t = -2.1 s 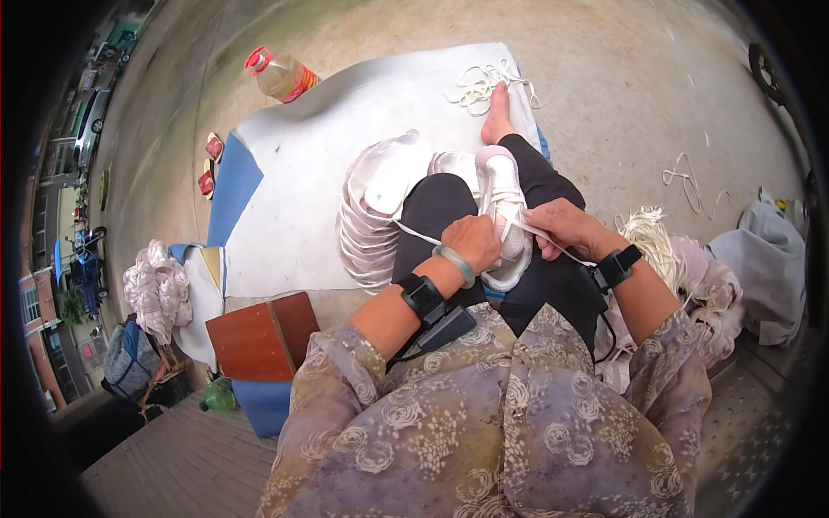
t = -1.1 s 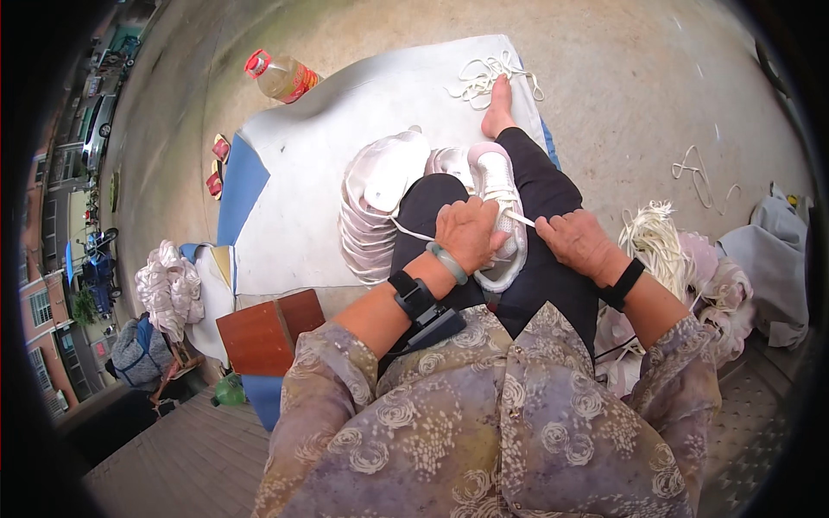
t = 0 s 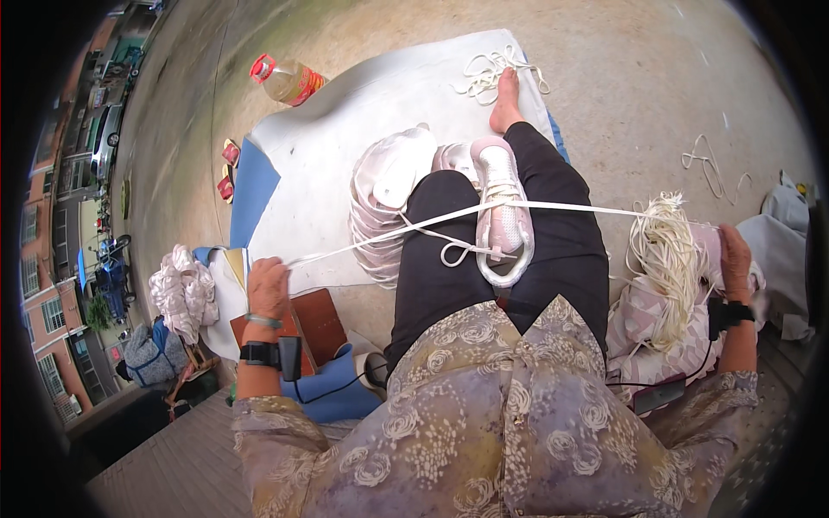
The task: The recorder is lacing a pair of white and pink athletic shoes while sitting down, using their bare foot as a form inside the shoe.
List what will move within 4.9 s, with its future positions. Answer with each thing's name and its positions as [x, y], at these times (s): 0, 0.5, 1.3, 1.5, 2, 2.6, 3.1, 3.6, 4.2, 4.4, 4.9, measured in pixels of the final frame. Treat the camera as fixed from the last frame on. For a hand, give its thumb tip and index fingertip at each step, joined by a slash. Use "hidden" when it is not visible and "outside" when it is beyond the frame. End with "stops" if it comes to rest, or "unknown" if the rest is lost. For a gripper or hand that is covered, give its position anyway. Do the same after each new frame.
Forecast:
left hand: [288, 272]/[287, 272] [373, 231]/[375, 244] [470, 178]/[475, 186] [463, 186]/[469, 193] [466, 187]/[463, 199] [473, 192]/[465, 193] [471, 191]/[461, 191] [472, 192]/[462, 186] [478, 200]/[482, 196] [476, 203]/[483, 198] [488, 200]/[489, 193]
right hand: [725, 236]/[723, 226] [612, 222]/[612, 228] [539, 198]/[540, 199] [536, 201]/[541, 199] [530, 203]/[537, 204] [528, 206]/[533, 211] stops

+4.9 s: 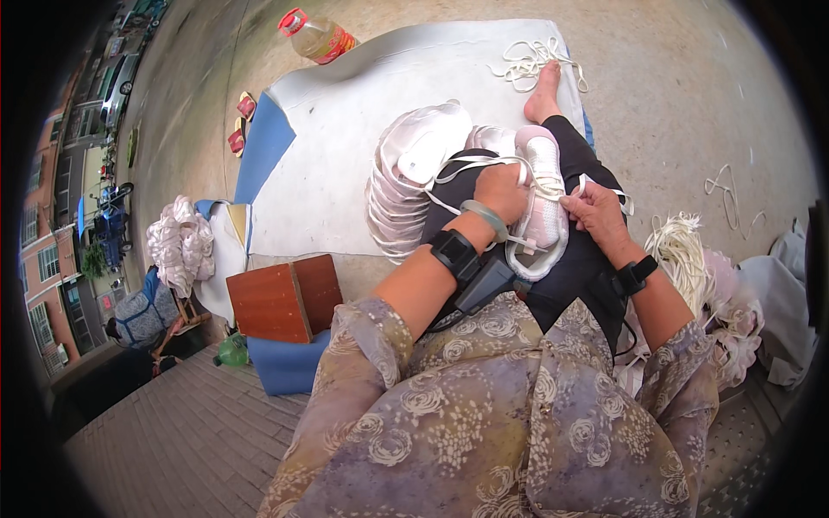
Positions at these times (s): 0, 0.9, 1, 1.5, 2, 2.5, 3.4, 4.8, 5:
white and pink athletic shoe: [541, 205] [536, 195] [536, 196] [552, 187] [538, 203] [541, 185] [541, 185] [538, 201] [537, 203]
left hand: [522, 189]/[524, 183] [527, 211]/[521, 204] [524, 207]/[520, 203] [541, 203]/[542, 197] [515, 202]/[515, 194] [633, 255]/[632, 253] [595, 247]/[594, 255] [515, 207]/[515, 197] [522, 204]/[521, 201]
right hand: [563, 200]/[571, 207] [533, 203]/[529, 198] [530, 201]/[527, 197] [554, 200]/[554, 200] [675, 260]/[675, 264] [655, 258]/[653, 251] [625, 250]/[624, 242] [558, 218]/[555, 199] [560, 215]/[556, 195]

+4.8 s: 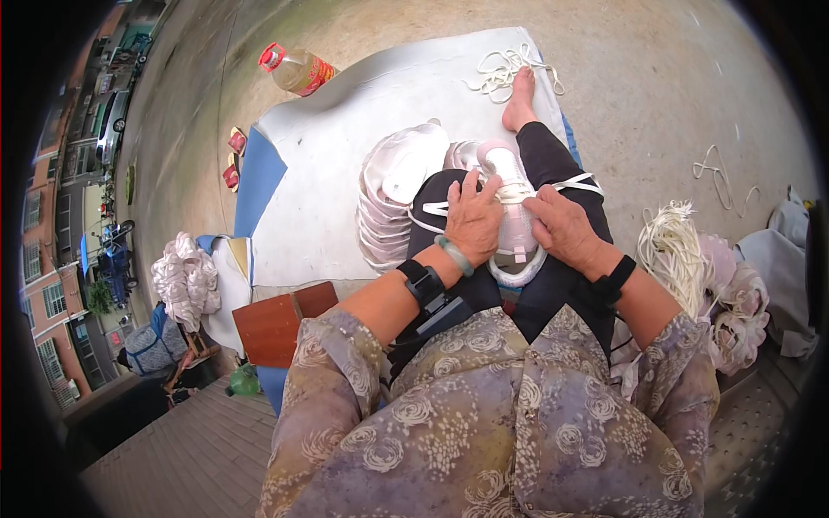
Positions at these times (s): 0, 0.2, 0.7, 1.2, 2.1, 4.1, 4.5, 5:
left hand: [494, 220]/[493, 211] [501, 217]/[500, 214] [506, 216]/[502, 210] [512, 205]/[509, 203] [504, 229]/[499, 220] [508, 171]/[504, 178] [499, 214]/[485, 207] [498, 235]/[490, 218]
right hand: [537, 226]/[531, 208] [539, 223]/[532, 204] [537, 224]/[532, 205] [530, 210]/[533, 204] [632, 227]/[635, 224] [701, 263]/[699, 252] [629, 247]/[628, 229] [539, 246]/[552, 240]

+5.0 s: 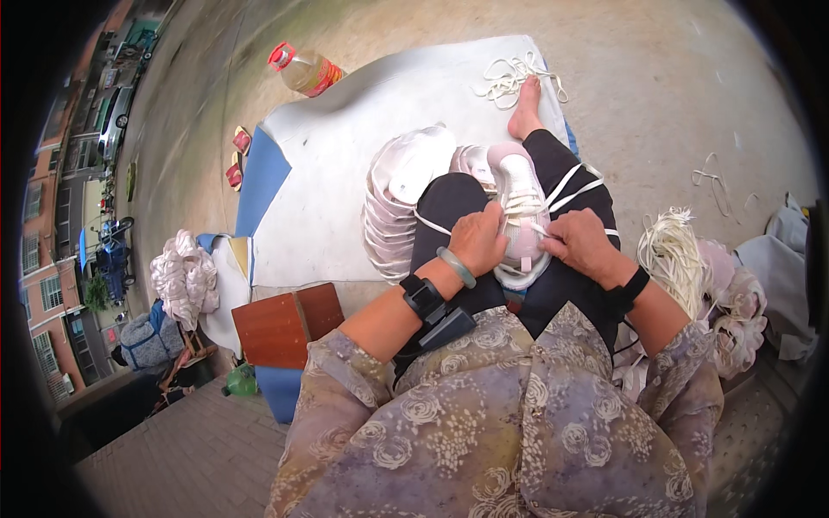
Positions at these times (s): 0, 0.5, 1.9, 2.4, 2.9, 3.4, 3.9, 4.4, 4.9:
left hand: [504, 236]/[497, 219] [511, 236]/[502, 219] [532, 255]/[537, 233] [541, 269]/[548, 235] [529, 276]/[548, 236] [542, 226]/[540, 223] [548, 231]/[543, 228] [528, 241]/[526, 239] [362, 279]/[359, 280]
right hand: [544, 247]/[557, 241] [549, 251]/[561, 245] [558, 218]/[560, 219] [552, 217]/[557, 219] [545, 227]/[559, 224] [549, 230]/[556, 227] [556, 230]/[553, 225] [551, 234]/[556, 225] [563, 223]/[562, 211]

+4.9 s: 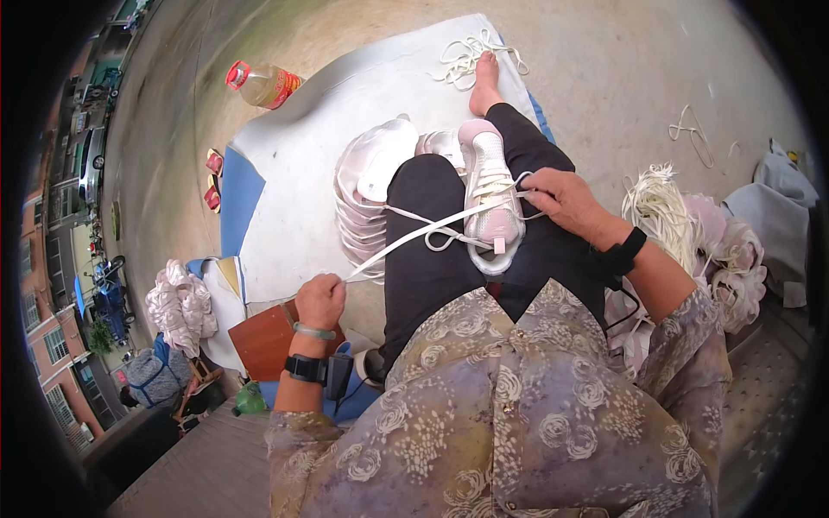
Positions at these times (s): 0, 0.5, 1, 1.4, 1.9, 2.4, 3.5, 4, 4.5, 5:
left hand: [339, 282]/[337, 284] [452, 216]/[451, 207] [457, 258]/[452, 254] [416, 317]/[407, 314] [393, 231]/[385, 236] [419, 215]/[424, 211] [470, 208]/[468, 205] [480, 217]/[479, 212] [479, 215]/[482, 208] [476, 213]/[481, 203]
right hand: [530, 196]/[527, 184] [528, 175]/[526, 170] [517, 167]/[517, 188] [512, 190]/[515, 193] [533, 202]/[535, 194] [532, 198]/[531, 194] [768, 156]/[759, 129] [525, 201]/[522, 200] [520, 204]/[518, 201] [513, 198]/[511, 192]

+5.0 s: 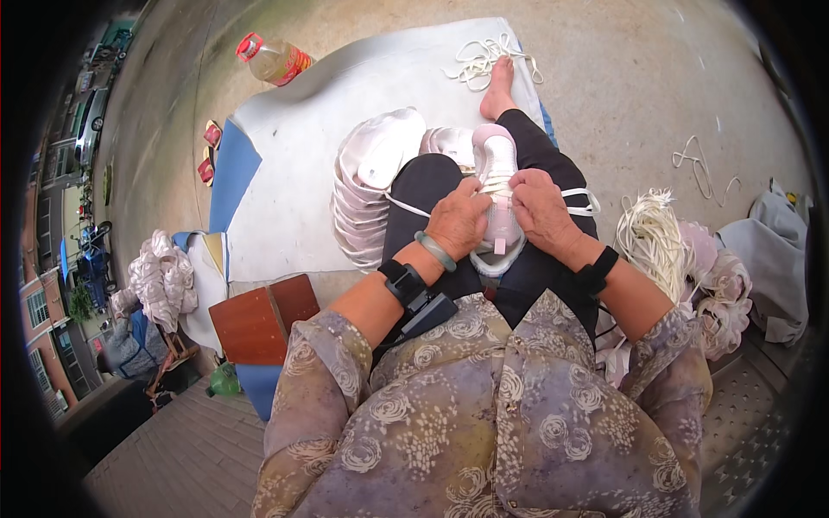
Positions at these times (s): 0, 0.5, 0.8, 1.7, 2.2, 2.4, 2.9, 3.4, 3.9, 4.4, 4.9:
left hand: [481, 214]/[487, 205] [479, 211]/[488, 200] [485, 212]/[490, 203] [299, 199]/[300, 200] [463, 209]/[465, 195] [441, 205]/[440, 206] [426, 223]/[425, 226] [309, 219]/[308, 223] [315, 212]/[310, 228] [479, 212]/[472, 225] [472, 179]/[472, 182]
right hand: [520, 204]/[519, 198] [513, 208]/[521, 203] [509, 198]/[513, 194] [531, 204]/[530, 193] [539, 210]/[540, 207] [549, 210]/[550, 211] [564, 218]/[565, 217] [665, 239]/[666, 234] [652, 236]/[655, 241] [532, 226]/[530, 233] [536, 199]/[534, 203]

